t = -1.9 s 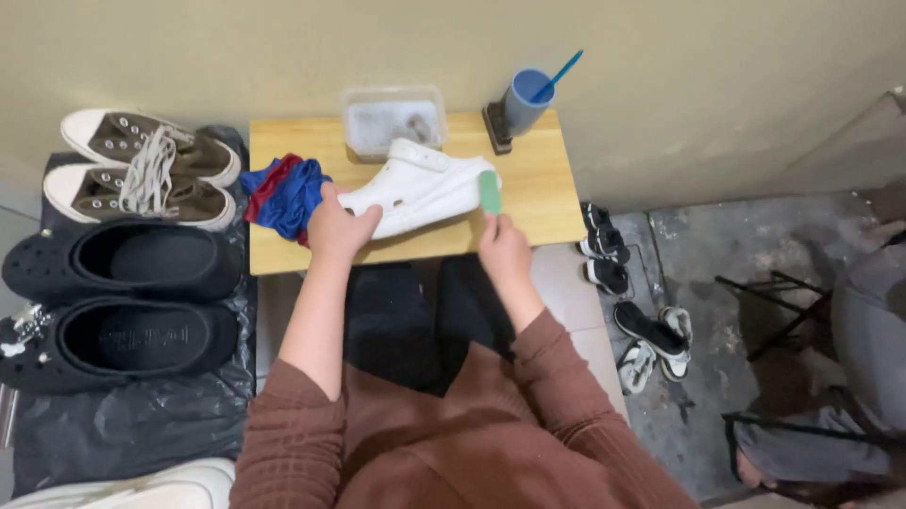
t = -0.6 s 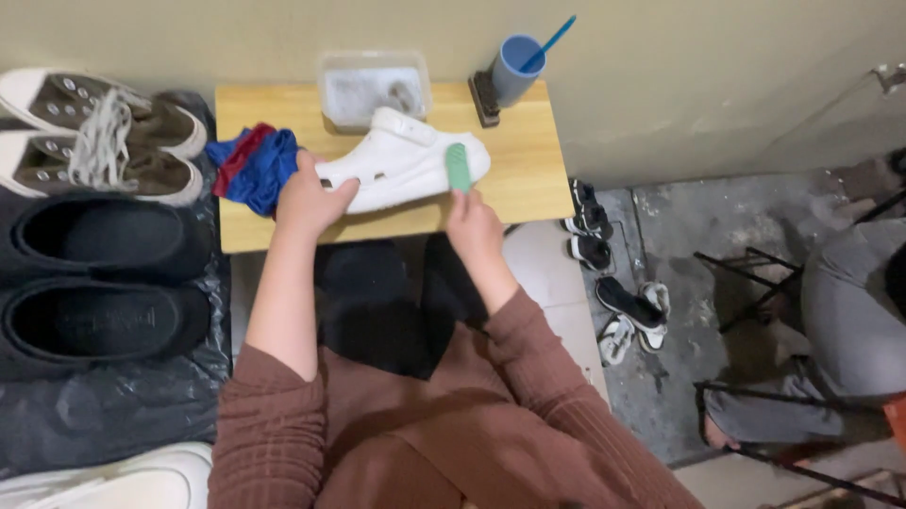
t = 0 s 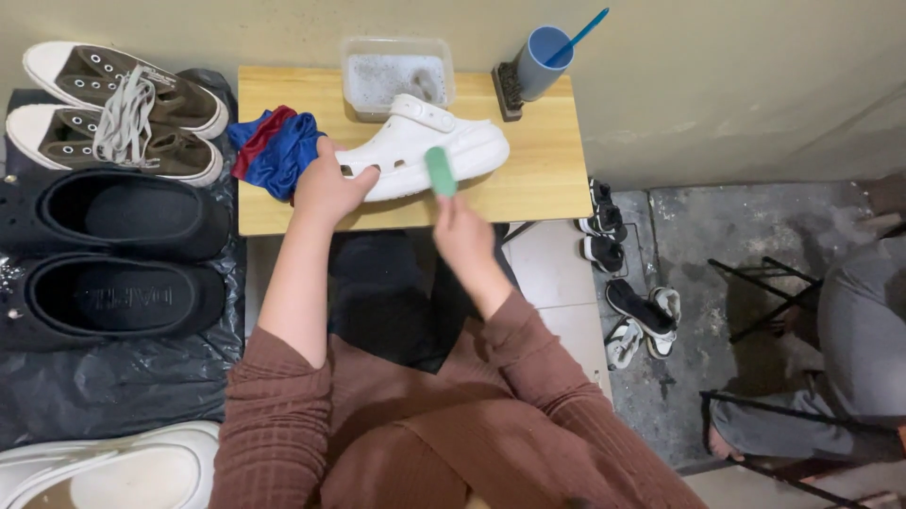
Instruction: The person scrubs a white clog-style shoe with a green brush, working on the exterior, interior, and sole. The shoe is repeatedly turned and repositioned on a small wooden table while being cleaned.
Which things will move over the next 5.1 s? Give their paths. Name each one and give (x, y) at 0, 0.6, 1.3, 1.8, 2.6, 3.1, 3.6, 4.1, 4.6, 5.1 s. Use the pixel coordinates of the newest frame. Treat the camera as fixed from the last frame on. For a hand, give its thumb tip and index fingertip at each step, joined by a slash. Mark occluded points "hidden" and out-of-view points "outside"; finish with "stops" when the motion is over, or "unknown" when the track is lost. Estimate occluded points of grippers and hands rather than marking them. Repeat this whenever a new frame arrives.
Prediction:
green scrub brush: (442, 177) (401, 193) (506, 146) (479, 142) (471, 153) (480, 142) (493, 144) (502, 158) (434, 175) (373, 198)
left hand: (381, 172)/(345, 154) (380, 175)/(344, 156) (380, 168)/(342, 151) (375, 166)/(338, 148) (376, 175)/(338, 157) (376, 175)/(338, 155) (374, 172)/(336, 155) (375, 173)/(339, 155) (384, 215)/(346, 149) (381, 213)/(358, 149)
right hand: (438, 201)/(444, 212) (405, 217)/(417, 227) (506, 166)/(511, 180) (484, 162)/(490, 178) (468, 178)/(479, 196) (483, 163)/(488, 182) (491, 165)/(496, 181) (496, 182)/(505, 196) (431, 199)/(443, 216) (388, 222)/(406, 223)

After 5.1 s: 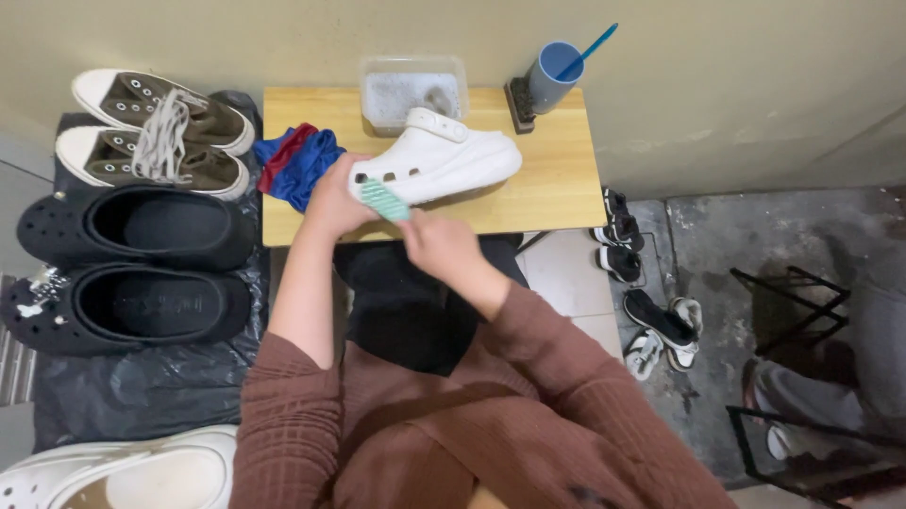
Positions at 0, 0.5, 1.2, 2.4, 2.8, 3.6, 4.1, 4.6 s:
green scrub brush: (386, 202) (376, 195) (388, 186) (458, 124) (440, 168) (513, 151) (502, 145) (467, 178)
left hand: (394, 217)/(372, 157) (394, 218)/(373, 161) (387, 222)/(365, 170) (375, 226)/(372, 174) (379, 223)/(368, 174) (380, 217)/(368, 169) (377, 219)/(365, 172) (379, 219)/(363, 175)
right hand: (400, 224)/(418, 226) (385, 218)/(402, 227) (396, 211)/(413, 216) (458, 146)/(471, 163) (442, 193)/(457, 205) (511, 173)/(520, 186) (496, 165)/(503, 186) (462, 210)/(467, 218)

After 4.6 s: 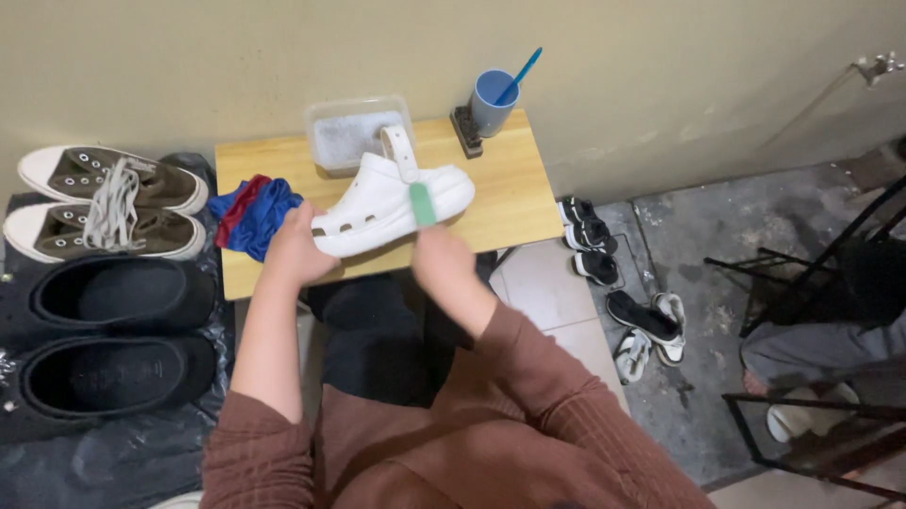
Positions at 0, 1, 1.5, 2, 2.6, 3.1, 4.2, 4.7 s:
white clog shoe: (389, 204) (390, 210) (391, 224) (391, 224) (397, 218) stops
green scrub brush: (422, 209) (481, 201) (490, 209) (365, 247) (351, 209) (330, 227) (369, 217) (428, 251)
left hand: (342, 260)/(322, 219) (334, 255)/(328, 221) (361, 276)/(326, 241) (369, 266)/(302, 202) (365, 253)/(294, 221) (347, 245)/(293, 226) (367, 262)/(335, 217) (367, 269)/(339, 218)
right hand: (421, 241)/(428, 248) (485, 222)/(490, 230) (500, 222)/(490, 236) (384, 281)/(382, 255) (351, 252)/(364, 226) (337, 270)/(344, 242) (384, 258)/(378, 227) (453, 281)/(441, 258)

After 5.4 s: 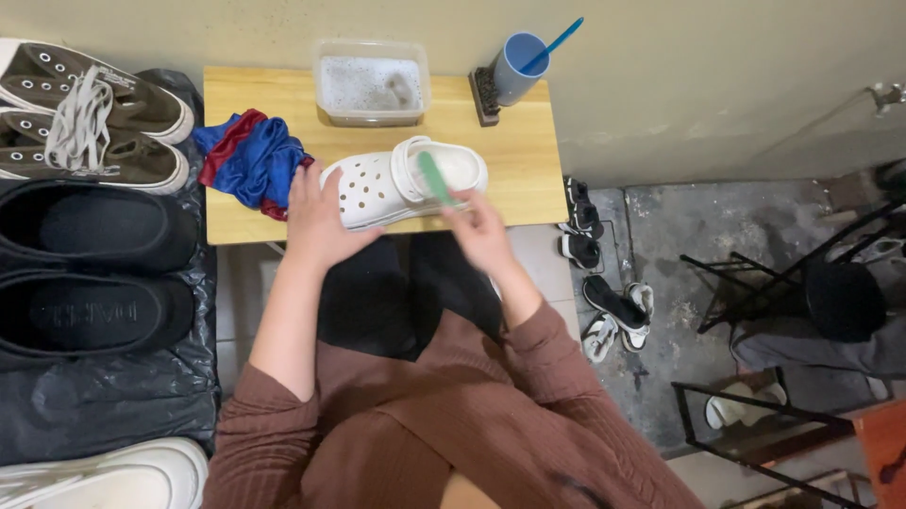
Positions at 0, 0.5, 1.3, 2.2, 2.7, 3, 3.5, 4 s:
white clog shoe: (402, 184) (396, 202) (396, 198) (396, 197) (394, 198) (394, 207) (394, 201) (395, 199)
green scrub brush: (436, 181) (478, 221) (444, 230) (450, 220) (502, 180) (417, 168) (425, 156) (456, 155)
left hand: (383, 232)/(338, 171) (412, 204)/(417, 161) (406, 169)/(399, 162) (403, 168)/(399, 161) (423, 195)/(389, 161) (438, 207)/(373, 171) (434, 207)/(377, 173) (431, 204)/(397, 163)
right hand: (447, 211)/(451, 194) (485, 250)/(498, 223) (452, 250)/(455, 236) (455, 240)/(458, 229) (513, 203)/(503, 200) (441, 177)/(441, 172) (447, 165)/(444, 163) (471, 164)/(471, 160)

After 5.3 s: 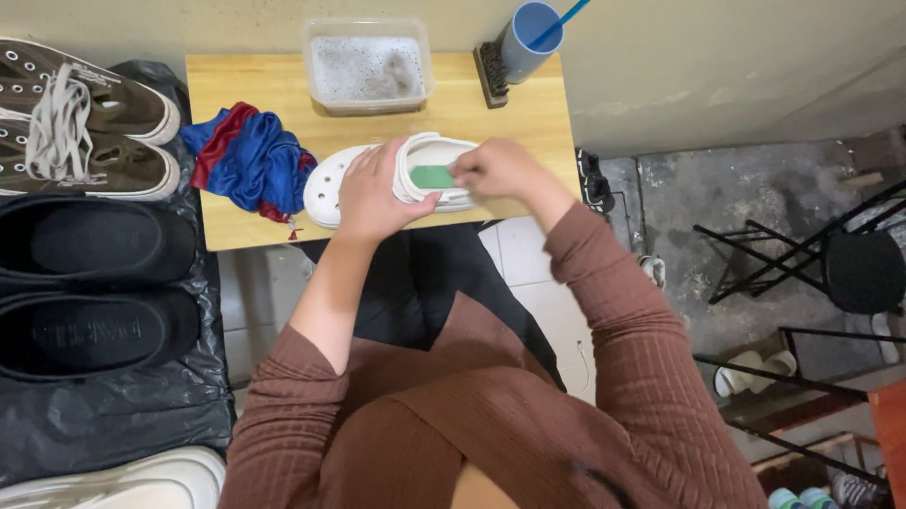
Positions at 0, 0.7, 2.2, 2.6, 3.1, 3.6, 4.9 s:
green scrub brush: (437, 177) (432, 157) (426, 148) (446, 137) (434, 159) (428, 161) (427, 170)
right hand: (455, 183)/(452, 178) (450, 164)/(451, 162) (458, 147)/(451, 146) (473, 136)/(481, 133) (463, 165)/(457, 162) (441, 151)/(449, 151) (434, 168)/(450, 167)

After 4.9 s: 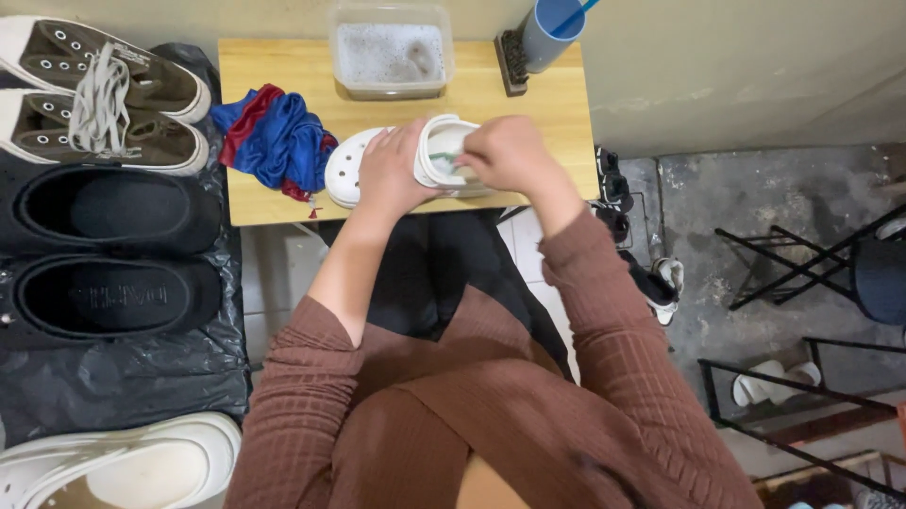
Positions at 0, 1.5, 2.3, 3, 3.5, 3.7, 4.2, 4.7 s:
white clog shoe: (415, 161) (415, 160) (421, 157) (432, 152) (435, 150) (434, 149) (418, 148) (414, 155)
green scrub brush: (449, 163) (445, 165) (524, 149) (522, 153) (528, 140) (516, 167) (518, 127) (461, 112)
right hand: (457, 161)/(472, 160) (457, 188)/(444, 171) (536, 197)/(541, 161) (511, 194)/(526, 166) (512, 175)/(529, 151) (498, 207)/(519, 179) (548, 134)/(546, 140) (480, 121)/(477, 123)

